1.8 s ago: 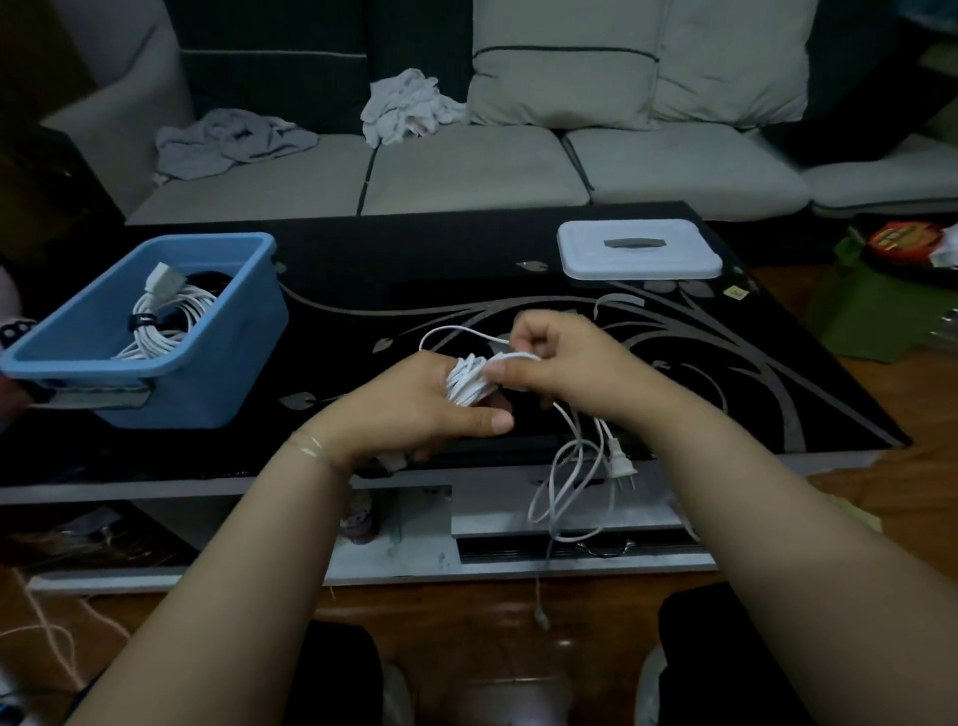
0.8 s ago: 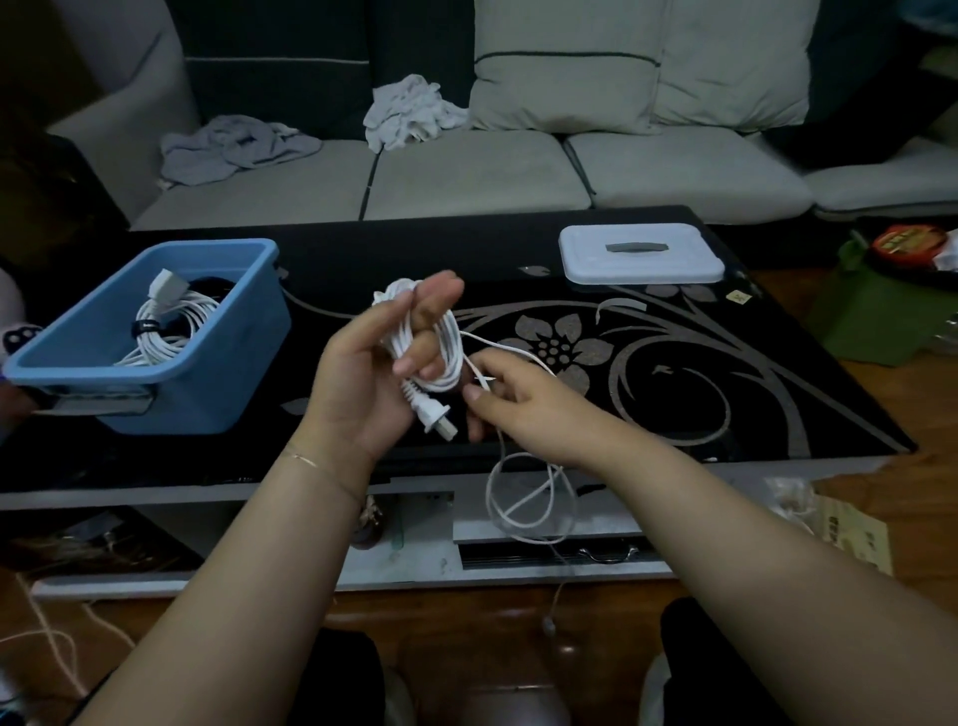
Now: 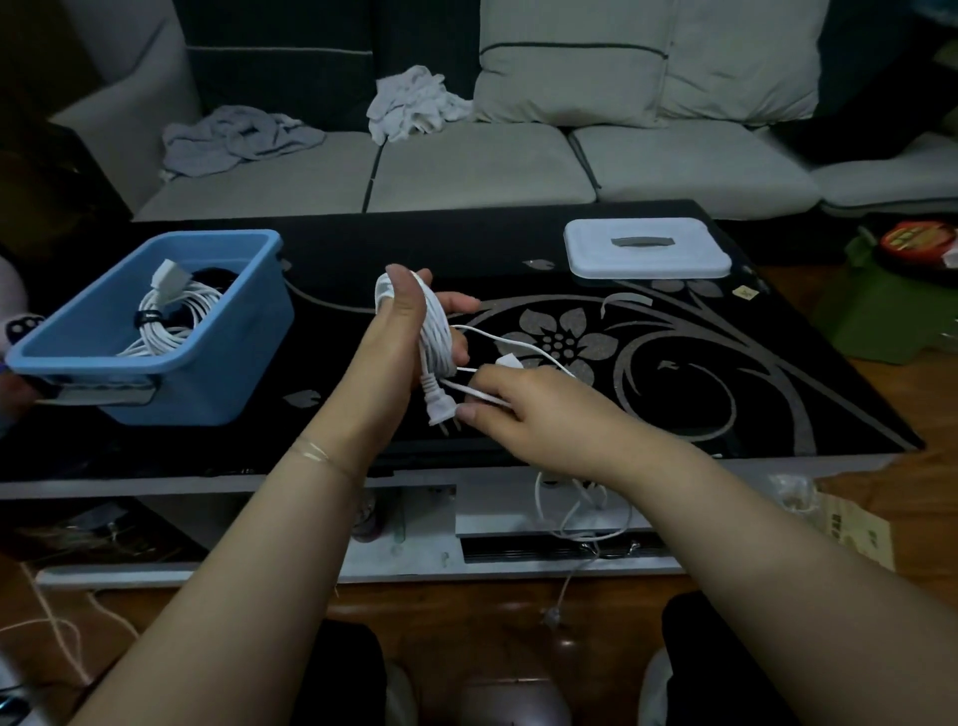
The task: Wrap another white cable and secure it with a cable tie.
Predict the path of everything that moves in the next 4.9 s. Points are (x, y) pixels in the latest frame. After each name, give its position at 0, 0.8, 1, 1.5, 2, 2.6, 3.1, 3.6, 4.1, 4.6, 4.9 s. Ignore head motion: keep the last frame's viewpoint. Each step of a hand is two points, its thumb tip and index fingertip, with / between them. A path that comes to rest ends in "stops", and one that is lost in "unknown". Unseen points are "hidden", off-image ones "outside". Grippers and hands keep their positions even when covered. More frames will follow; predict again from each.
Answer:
long white extension cable: (428, 332) (510, 358) (500, 361) (472, 356) (437, 338) (436, 325) (443, 323) (478, 370) (497, 374) (501, 415) (509, 402)
left hand: (393, 251)/(432, 265) (544, 350)/(527, 396) (488, 312)/(546, 361) (450, 297)/(544, 331) (405, 287)/(457, 282) (407, 266)/(444, 252) (522, 344)/(483, 370) (504, 343)/(496, 412) (496, 328)/(497, 411) (496, 303)/(516, 403) (493, 295)/(535, 375)
right hand: (454, 405)/(479, 415) (526, 296)/(544, 343) (523, 292)/(542, 334) (495, 322)/(488, 342) (461, 378)/(474, 407) (462, 393)/(475, 415) (476, 370)/(486, 399) (496, 339)/(527, 354) (528, 305)/(505, 319) (502, 325)/(510, 364) (507, 311)/(536, 354)

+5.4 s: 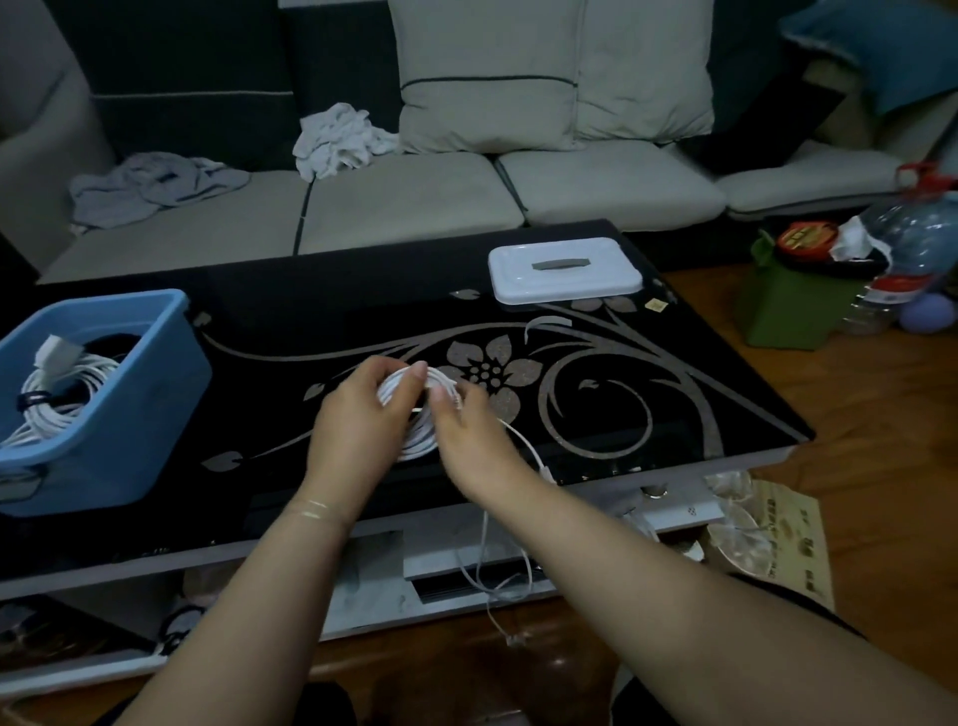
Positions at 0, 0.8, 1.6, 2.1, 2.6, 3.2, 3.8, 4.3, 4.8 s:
long white extension cable: (418, 407) (431, 407) (452, 419) (459, 432) (447, 439) (449, 433) (455, 434) (478, 459) (470, 444)
black cable tie: hidden hidden (548, 391) (459, 361) (451, 380) (440, 402) (445, 450) (447, 425) (450, 402)
left hand: (418, 362)/(416, 377) (427, 358)/(427, 381) (453, 367)/(449, 394) (450, 372)/(460, 374) (426, 358)/(447, 400) (435, 360)/(441, 406) (455, 371)/(440, 386) (484, 418)/(454, 427) (477, 410)/(453, 396)
right hand: (428, 384)/(441, 388) (553, 415)/(546, 388) (522, 333)/(511, 353) (461, 373)/(452, 343) (442, 391)/(431, 355) (436, 419)/(433, 377) (454, 421)/(432, 415) (450, 423)/(434, 419) (444, 394)/(432, 352)

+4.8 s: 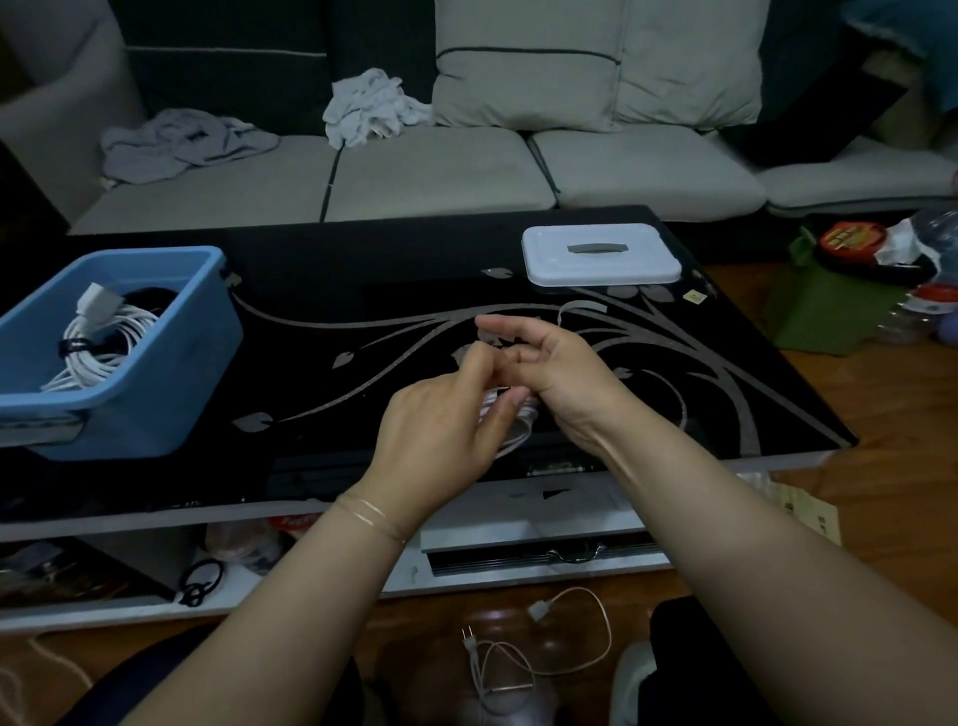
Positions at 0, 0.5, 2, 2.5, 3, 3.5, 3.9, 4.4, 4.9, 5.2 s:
long white extension cable: (510, 422) (509, 422) (526, 423) (531, 423) (531, 414) (542, 412) (553, 408) (549, 404) (549, 410) (529, 408)
black cable tie: (490, 379) (493, 356) (508, 394) (518, 384) (520, 371) (531, 361) (542, 358) (540, 366) (542, 365) (522, 364)
left hand: (524, 388)/(498, 372) (510, 372)/(480, 370) (510, 386)/(506, 387) (525, 357)/(520, 375) (520, 339)/(525, 368) (529, 338)/(534, 369) (539, 338)/(541, 363) (546, 342)/(549, 359) (537, 345)/(545, 349) (527, 374)/(520, 356)
right hand: (485, 370)/(474, 327) (495, 370)/(485, 322) (512, 405)/(517, 371) (523, 388)/(515, 367) (520, 379)/(528, 365) (525, 373)/(545, 362) (534, 365)/(552, 357) (547, 362)/(553, 360) (548, 353)/(542, 353) (531, 346)/(534, 347)

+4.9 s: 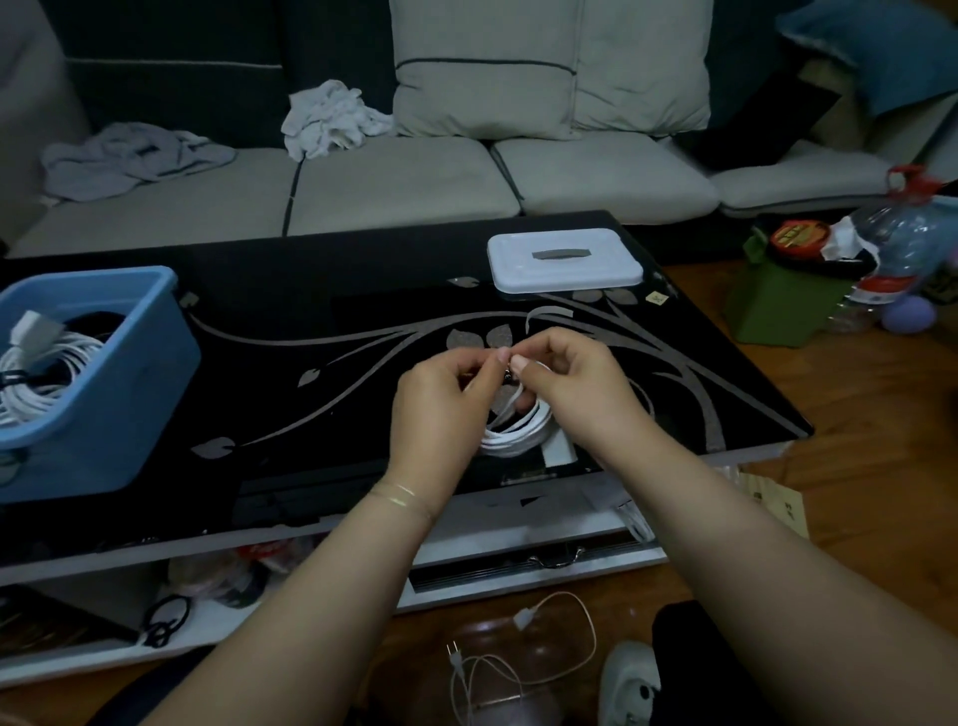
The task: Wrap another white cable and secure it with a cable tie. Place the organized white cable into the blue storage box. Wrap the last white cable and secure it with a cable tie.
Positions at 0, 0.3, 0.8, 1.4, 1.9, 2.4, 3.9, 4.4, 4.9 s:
long white extension cable: (516, 419) (498, 418) (371, 353) (226, 339) (399, 329) (365, 239) (361, 270) stops
short white extension cable: (504, 672) (504, 672) (504, 672) (504, 672) (504, 672) (504, 672) (504, 672) (504, 672) (473, 718)
black cable tie: (509, 374) (489, 374) (338, 329) (206, 329) (376, 300) (334, 219) hidden hidden hidden
blue storage box: (82, 377) (82, 377) (82, 377) (17, 364) (313, 302) (325, 321) stops
left hand: (503, 354)/(511, 358) (494, 384)/(487, 366) (337, 326)/(325, 320) (197, 321)/(172, 315) (398, 306)/(393, 303) (352, 226)/(341, 227) (540, 573)/(525, 565) (542, 569)/(527, 558) (516, 567)/(504, 549)
right hand: (515, 362)/(508, 362) (497, 355)/(500, 356) (422, 329)/(429, 310) (398, 347)/(404, 341) (467, 316)/(467, 311) (456, 328)/(460, 325) (528, 643)/(527, 649) unknown

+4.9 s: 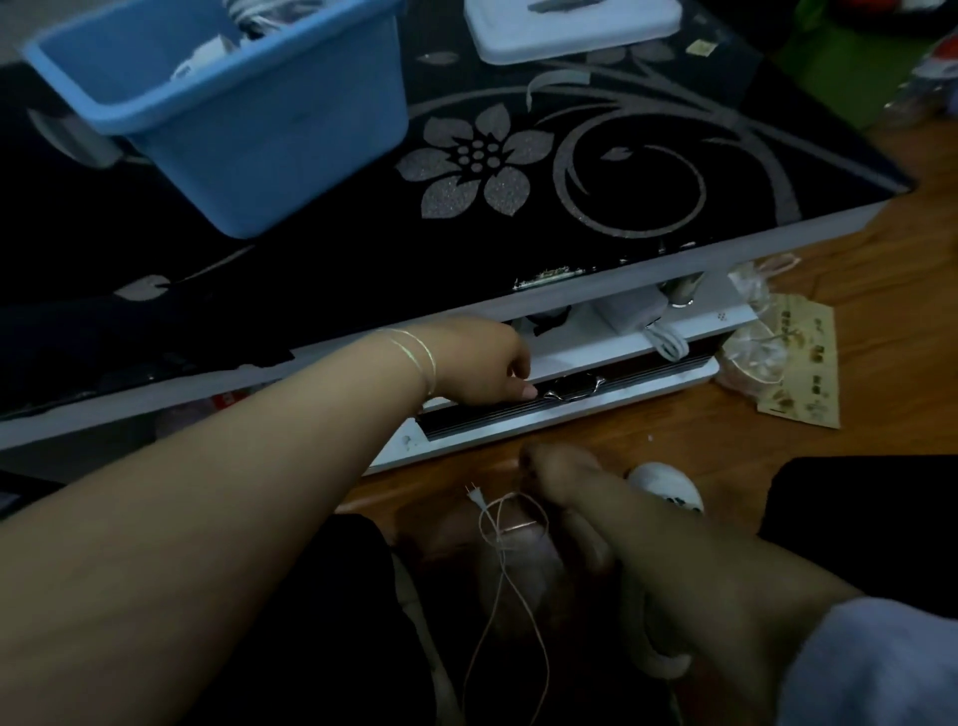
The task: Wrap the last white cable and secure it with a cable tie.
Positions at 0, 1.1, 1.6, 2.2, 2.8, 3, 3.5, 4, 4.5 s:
short white extension cable: (509, 531) (702, 200) outside (387, 111) outside outside (419, 73) (356, 72) (539, 61)
left hand: (539, 386)/(523, 373) (534, 121)/(534, 188) (440, 72)/(429, 155) (357, 31)/(433, 43) (503, 89)/(490, 204) (473, 62)/(509, 177) (436, 28)/(505, 65) (316, 11)/(376, 11) (478, 128)/(475, 198)
right hand: (522, 472)/(527, 466) (572, 104)/(564, 153) outside/(599, 54) (419, 220)/(460, 239) (480, 181)/(567, 190) (507, 57)/(573, 111) (474, 69)/(510, 148) (430, 235)/(449, 264) (475, 202)/(528, 226)

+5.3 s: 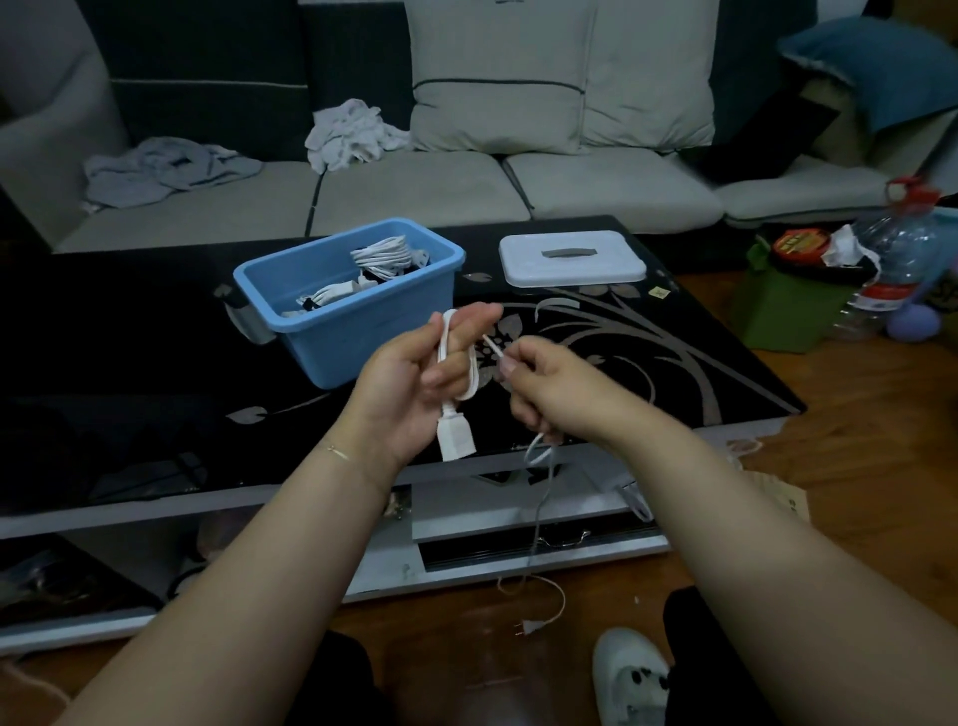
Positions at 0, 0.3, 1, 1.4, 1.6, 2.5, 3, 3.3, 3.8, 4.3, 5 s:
short white extension cable: (458, 367) (448, 380) (511, 407) (553, 386) (551, 383) (520, 339) (485, 348) (474, 339) (482, 360) stops
left hand: (446, 318)/(483, 316) (436, 319)/(467, 311) (504, 359)/(497, 384) (530, 394)/(529, 432) (515, 371)/(501, 412) (486, 333)/(484, 376) (489, 332)/(501, 353) (466, 319)/(485, 354) (494, 334)/(503, 381) (478, 326)/(480, 366) (477, 338)/(474, 360)
right hand: (495, 357)/(496, 374) (456, 403)/(460, 402) (511, 415)/(501, 422) (540, 343)/(534, 343) (564, 314)/(543, 331) (558, 321)/(540, 336) (529, 326)/(528, 348) (527, 330)/(527, 345) (514, 334)/(501, 327) (517, 345)/(531, 354) (496, 365)/(477, 345)

